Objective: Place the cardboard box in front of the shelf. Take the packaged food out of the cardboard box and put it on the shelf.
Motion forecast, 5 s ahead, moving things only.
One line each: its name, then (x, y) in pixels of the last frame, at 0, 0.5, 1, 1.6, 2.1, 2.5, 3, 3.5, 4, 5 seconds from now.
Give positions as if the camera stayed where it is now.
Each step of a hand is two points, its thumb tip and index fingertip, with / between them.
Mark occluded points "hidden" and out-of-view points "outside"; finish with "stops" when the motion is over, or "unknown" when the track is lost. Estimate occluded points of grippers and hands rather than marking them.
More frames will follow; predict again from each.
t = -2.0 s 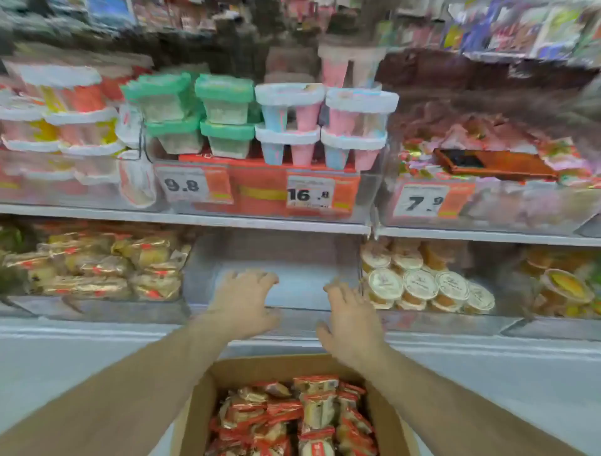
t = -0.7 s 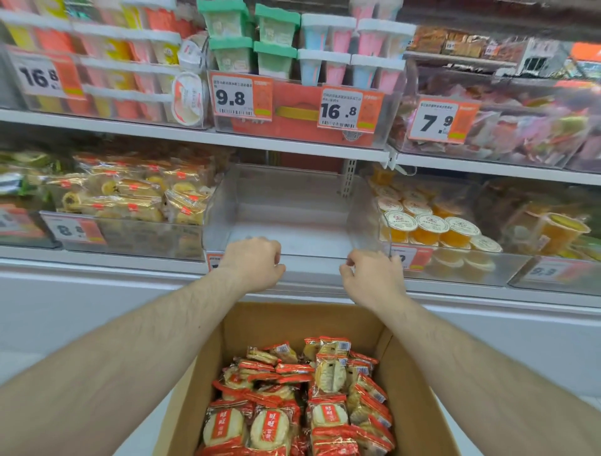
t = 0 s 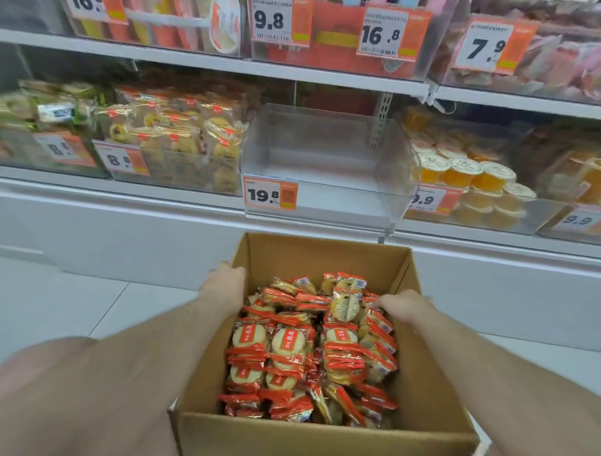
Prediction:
open cardboard box: (319, 348) (296, 333) (286, 311) stops
red rice cracker packets: hidden hidden hidden hidden (305, 329) (281, 298) (265, 292) (283, 278) (286, 219) (281, 160)
left hand: (229, 290)/(238, 279) (243, 256)/(241, 251) (282, 195)/(283, 173) (286, 220)/(294, 191) (279, 280)/(287, 272) unknown
right hand: (372, 300)/(394, 305) (359, 289)/(366, 290) (340, 202)/(352, 184) (324, 251)/(328, 240) (299, 345)/(315, 323) (269, 304)/(272, 301) (327, 305)/(323, 301) (307, 288)/(302, 273) (279, 221)/(292, 208) (275, 161)/(294, 158)

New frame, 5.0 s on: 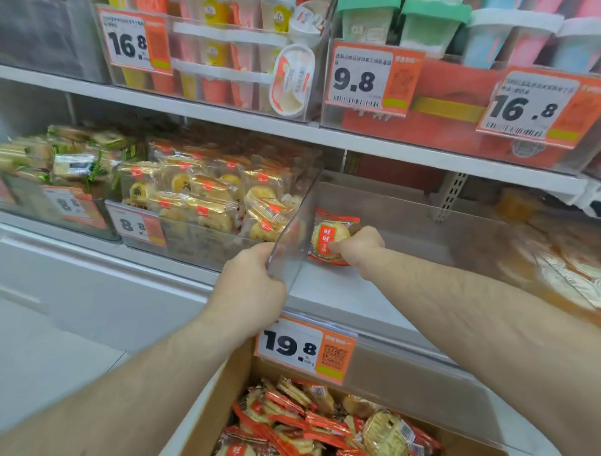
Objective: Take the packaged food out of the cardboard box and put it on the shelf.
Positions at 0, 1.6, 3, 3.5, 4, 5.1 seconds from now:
red rice cracker packets: hidden hidden outside outside outside (408, 254)
left hand: (271, 277)/(298, 258) (348, 328)/(352, 303) outside/(318, 438) (307, 455)/(318, 452) outside (298, 279)/(268, 243)
right hand: (326, 243)/(349, 239) (359, 264)/(362, 271) outside outside outside (411, 267)/(419, 261)

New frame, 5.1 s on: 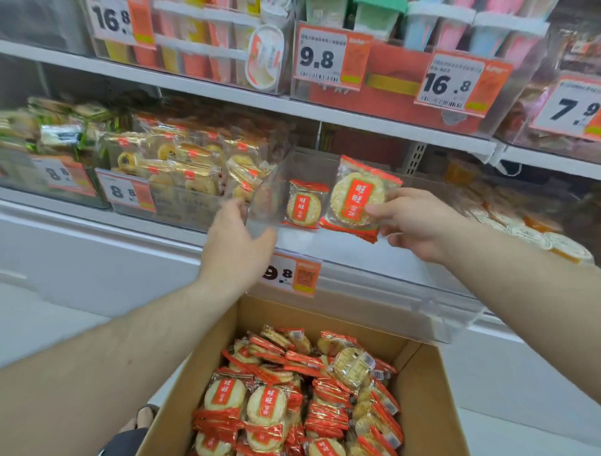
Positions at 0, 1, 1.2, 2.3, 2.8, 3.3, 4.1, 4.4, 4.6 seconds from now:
red rice cracker packets: (359, 199) (299, 206) (299, 209) (302, 212) stops
red rice cracker packets: hidden hidden hidden hidden hidden (306, 378) (282, 378) (301, 368) (328, 353)
left hand: (274, 223)/(249, 197) (265, 231)/(262, 212) (267, 232)/(264, 212) (321, 350)/(325, 348) unknown
right hand: (363, 212)/(369, 207) (310, 213)/(310, 216) (306, 212)/(311, 212) (336, 328)/(336, 332) unknown

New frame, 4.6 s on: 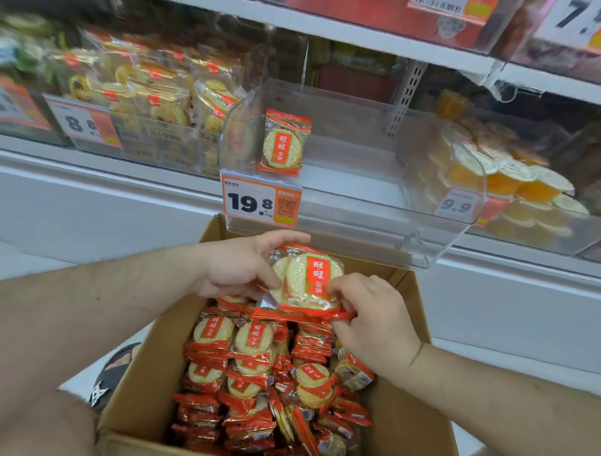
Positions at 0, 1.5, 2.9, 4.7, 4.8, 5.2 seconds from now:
red rice cracker packets: (308, 280) (285, 150) (279, 155) stops
red rice cracker packets: hidden hidden hidden (251, 320) (252, 320) (265, 318)
left hand: (279, 293)/(316, 242) (250, 157)/(239, 145) (292, 200)/(300, 173) (258, 308)/(276, 288) (258, 306)/(277, 291) (284, 285)/(288, 295)
right hand: (340, 308)/(331, 288) (289, 160)/(295, 148) (310, 149)/(316, 158) (301, 400)/(317, 382) (304, 414)/(317, 384) (294, 338)/(321, 308)

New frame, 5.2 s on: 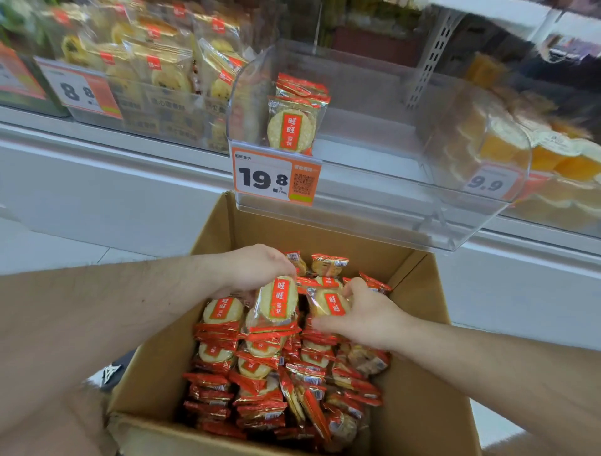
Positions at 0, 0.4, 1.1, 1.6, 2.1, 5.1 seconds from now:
red rice cracker packets: (277, 301) (325, 278) (410, 91) (288, 129) stops
left hand: (298, 267)/(302, 278) (327, 274)/(333, 247) (271, 110)/(262, 75) (254, 126)/(244, 108) (255, 128)/(244, 117) (300, 279)/(313, 270)
right hand: (309, 322)/(336, 291) (298, 310)/(340, 248) (413, 110)/(425, 89) (289, 138)/(305, 117) (286, 136)/(305, 135) (335, 292)/(348, 297)

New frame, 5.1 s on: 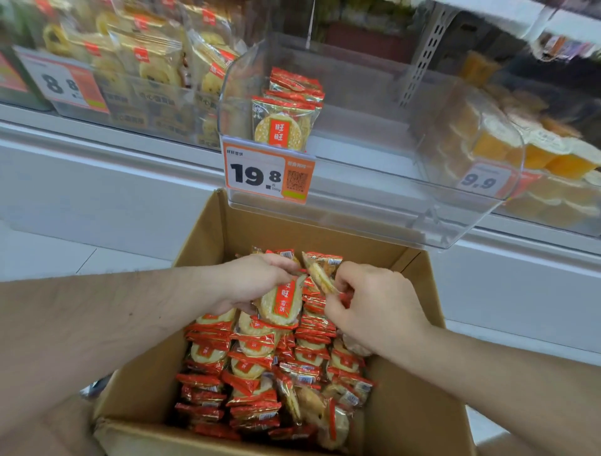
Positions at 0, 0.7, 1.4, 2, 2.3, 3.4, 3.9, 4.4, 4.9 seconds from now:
red rice cracker packets: (281, 301) (333, 252) (331, 75) (281, 136) (277, 137) (278, 129) stops
red rice cracker packet: hidden hidden hidden hidden hidden hidden (356, 314) (269, 298) (259, 281)
left hand: (294, 278)/(307, 268) (327, 264)/(353, 193) (246, 105)/(200, 71) (258, 123)/(244, 112) (257, 127)/(244, 115) (304, 273)/(315, 261) unknown
right hand: (330, 291)/(343, 296) (343, 235)/(347, 218) (331, 83)/(338, 81) (268, 167)/(304, 137) (271, 154)/(313, 113) (322, 260)/(326, 261) (360, 335)/(361, 331) (282, 298)/(298, 311) (327, 340)/(322, 335)

